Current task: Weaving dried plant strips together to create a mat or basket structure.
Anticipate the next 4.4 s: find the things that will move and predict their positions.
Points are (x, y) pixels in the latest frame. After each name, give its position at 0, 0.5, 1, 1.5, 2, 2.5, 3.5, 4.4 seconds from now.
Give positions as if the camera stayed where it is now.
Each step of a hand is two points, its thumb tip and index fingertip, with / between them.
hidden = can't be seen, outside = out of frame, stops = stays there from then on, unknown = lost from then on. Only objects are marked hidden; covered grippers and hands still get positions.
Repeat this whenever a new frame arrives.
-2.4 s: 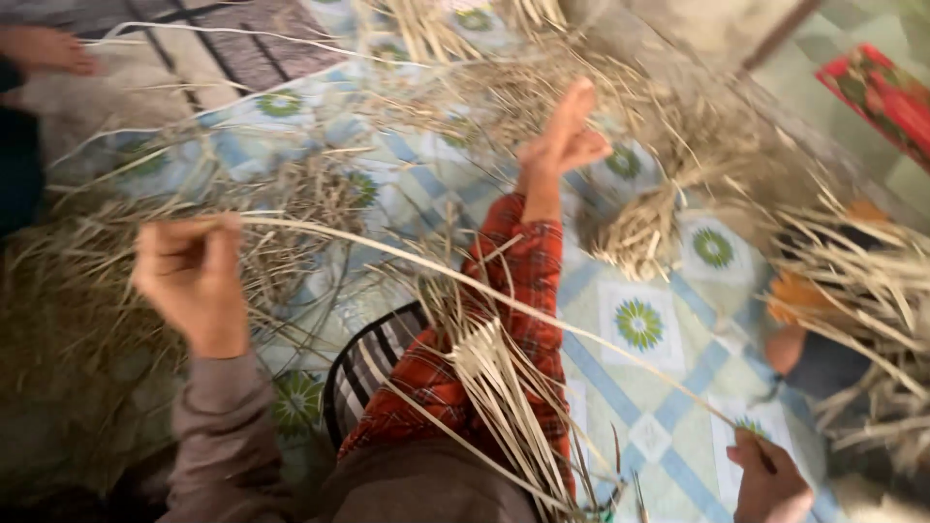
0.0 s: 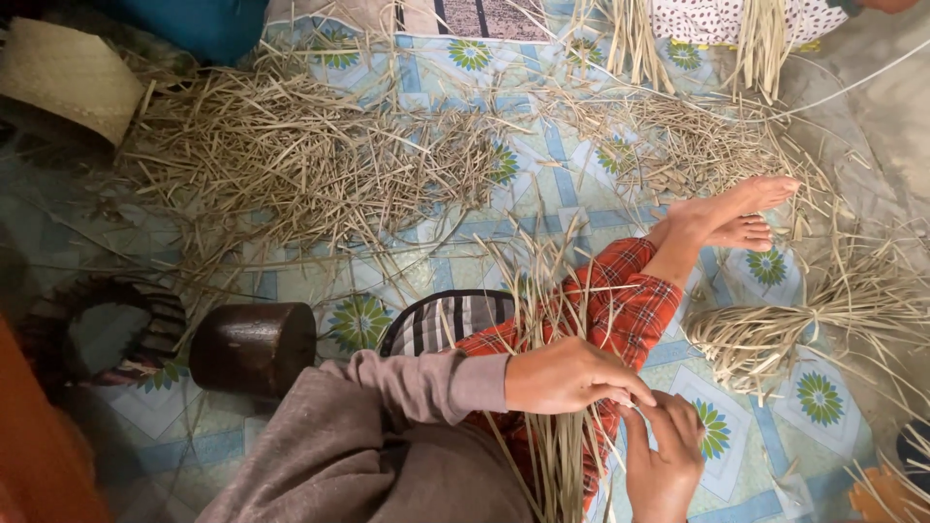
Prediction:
partly woven mat of dried strips: (555, 421) (555, 421) (555, 421) (555, 421) (555, 421) (555, 391) (555, 405) (540, 401)
long dried plant strip: (636, 405) (635, 403) (625, 388) (559, 310) (535, 352) (554, 366) (562, 383) (606, 383)
left hand: (625, 395)/(655, 397) (626, 410)/(655, 399) (621, 392)/(628, 384) (489, 239)/(500, 236) (427, 275)/(429, 250) (548, 377)/(530, 374) (557, 389)/(546, 391) (544, 380)/(530, 384)

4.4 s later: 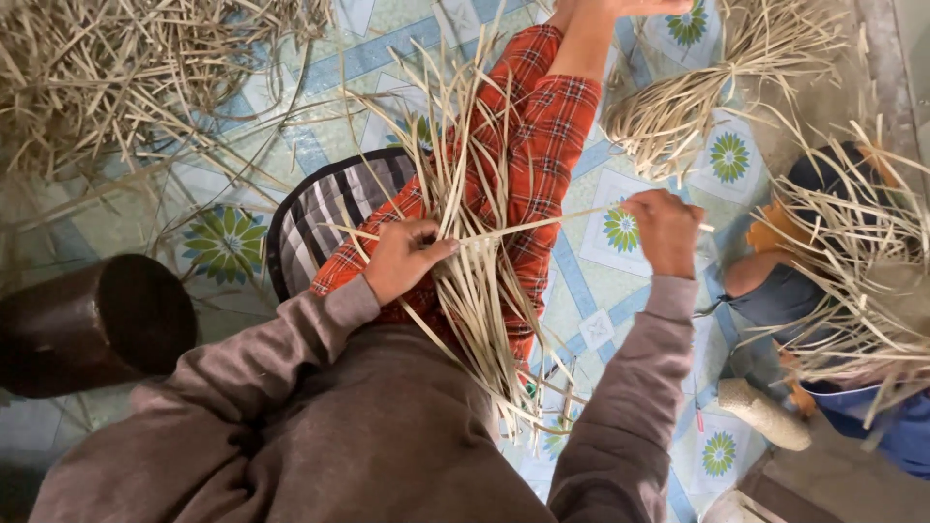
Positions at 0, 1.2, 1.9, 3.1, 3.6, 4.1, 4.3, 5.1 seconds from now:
partly woven mat of dried strips: (468, 259) (477, 265) (475, 265) (480, 267) (470, 272) (484, 270) stops
left hand: (462, 250)/(448, 257) (468, 254)/(452, 259) (472, 257)/(460, 263) (469, 259)/(463, 261) (486, 264)/(477, 263) (479, 260)/(466, 264) (475, 258)/(467, 260) (480, 257)/(474, 265)
right hand: (615, 205)/(628, 203) (491, 249)/(474, 247) (478, 257)/(481, 250) (487, 251)/(490, 239) (476, 271)/(473, 267) (494, 248)/(493, 243) (485, 241)/(487, 235) (496, 266)/(497, 266)

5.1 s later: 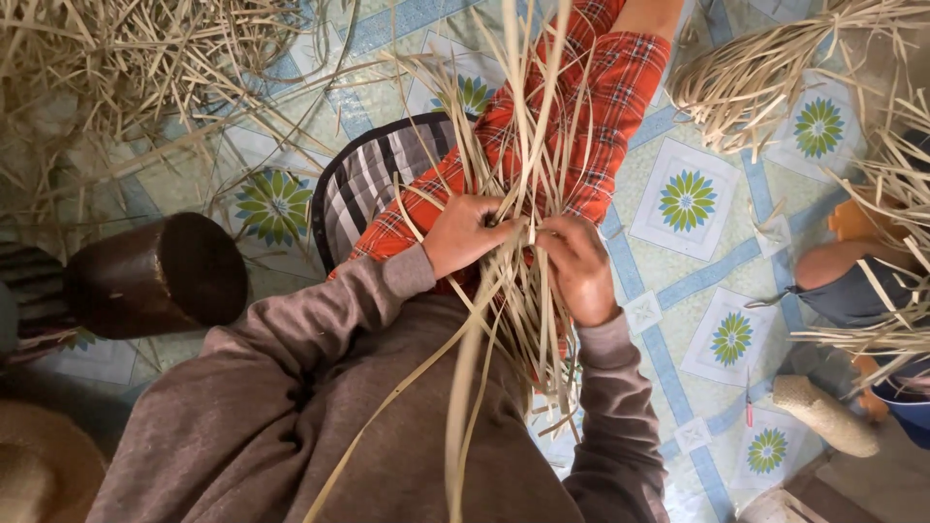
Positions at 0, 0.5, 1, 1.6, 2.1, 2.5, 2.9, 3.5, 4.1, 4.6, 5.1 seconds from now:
left hand: (519, 230)/(512, 239) (528, 218)/(513, 234) (527, 227)/(500, 241) (528, 230)/(509, 243) (529, 234)/(507, 241) (526, 231)/(502, 239) (526, 229)/(507, 236) (528, 225)/(508, 237) (547, 228)/(499, 239) (538, 222)/(497, 235) (548, 226)/(507, 238)
right hand: (536, 240)/(537, 240) (534, 245)/(527, 239) (537, 250)/(526, 247) (535, 257)/(530, 253) (552, 214)/(547, 211) (543, 202)/(543, 202) (544, 209)/(540, 208) (542, 255)/(539, 252) (542, 255)/(539, 249) (542, 266)/(540, 263) (547, 214)/(558, 224)

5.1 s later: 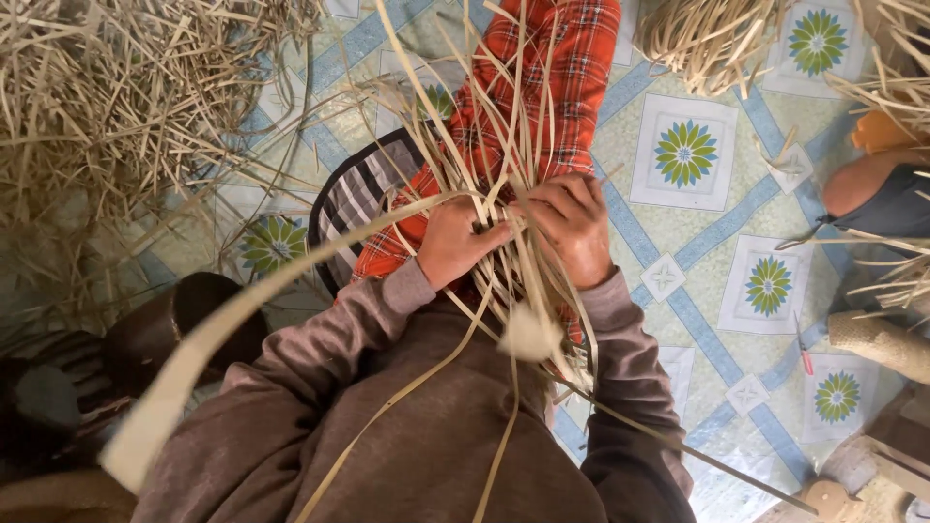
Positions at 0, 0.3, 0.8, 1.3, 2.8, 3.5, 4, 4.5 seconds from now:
right hand: (510, 203)/(523, 210) (488, 246)/(483, 219) (558, 161)/(550, 153) (507, 200)/(515, 203) (519, 249)/(515, 245) (598, 346)/(560, 352) (655, 333)/(594, 327) (559, 271)/(557, 275)

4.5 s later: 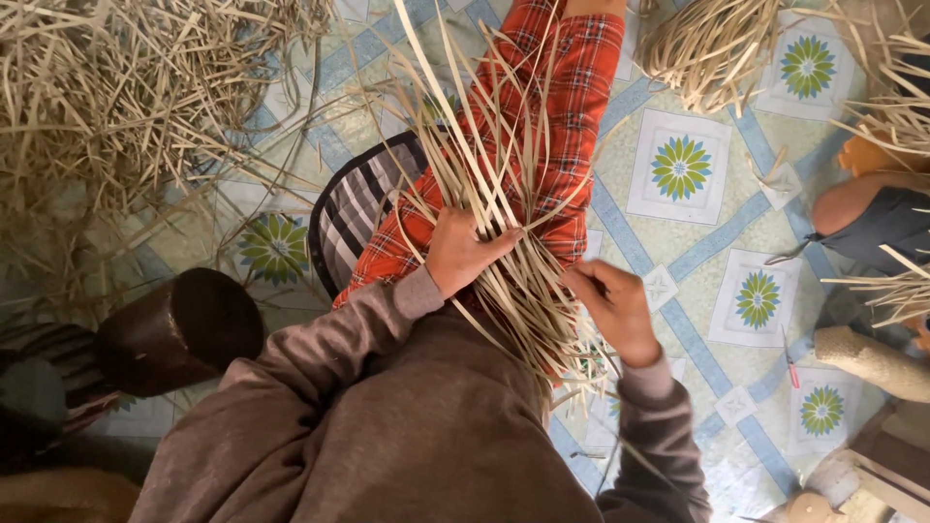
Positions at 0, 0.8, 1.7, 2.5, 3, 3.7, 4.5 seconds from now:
partly woven mat of dried strips: (509, 247) (510, 247) (508, 246) (496, 233) (483, 231) (478, 233) (487, 232)
left hand: (519, 222)/(472, 251) (517, 236)/(513, 231) (519, 234)/(486, 241) (481, 229)/(473, 236) (466, 233)/(467, 235) (463, 233)/(465, 229) (473, 229)/(479, 226)
right hand: (561, 277)/(559, 281) (532, 236)/(544, 231) (531, 234)/(530, 228) (538, 214)/(536, 207) (492, 237)/(468, 234) (483, 232)/(464, 233) (487, 231)/(483, 232)

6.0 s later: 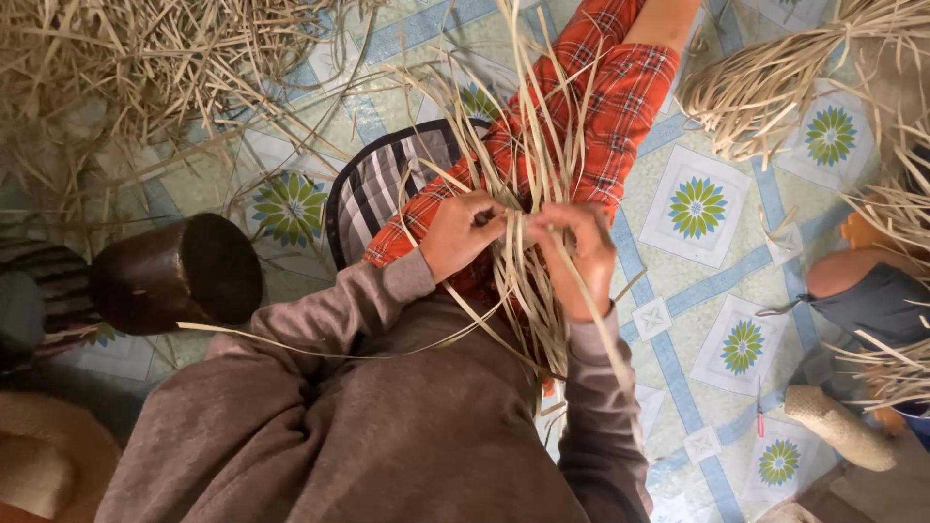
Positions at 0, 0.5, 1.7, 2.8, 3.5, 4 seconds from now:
long dried plant strip: hidden hidden (613, 375) (492, 336) (507, 242) (696, 80)
left hand: (509, 222)/(509, 220) (522, 221)/(518, 219) (514, 212)/(493, 228) (477, 344)/(481, 347) (259, 86)/(273, 114) (531, 228)/(557, 229)
right hand: (530, 223)/(538, 214) (511, 274)/(506, 263) (624, 356)/(621, 350) (505, 345)/(506, 341) (727, 407)/(727, 414) (610, 331)/(612, 315)

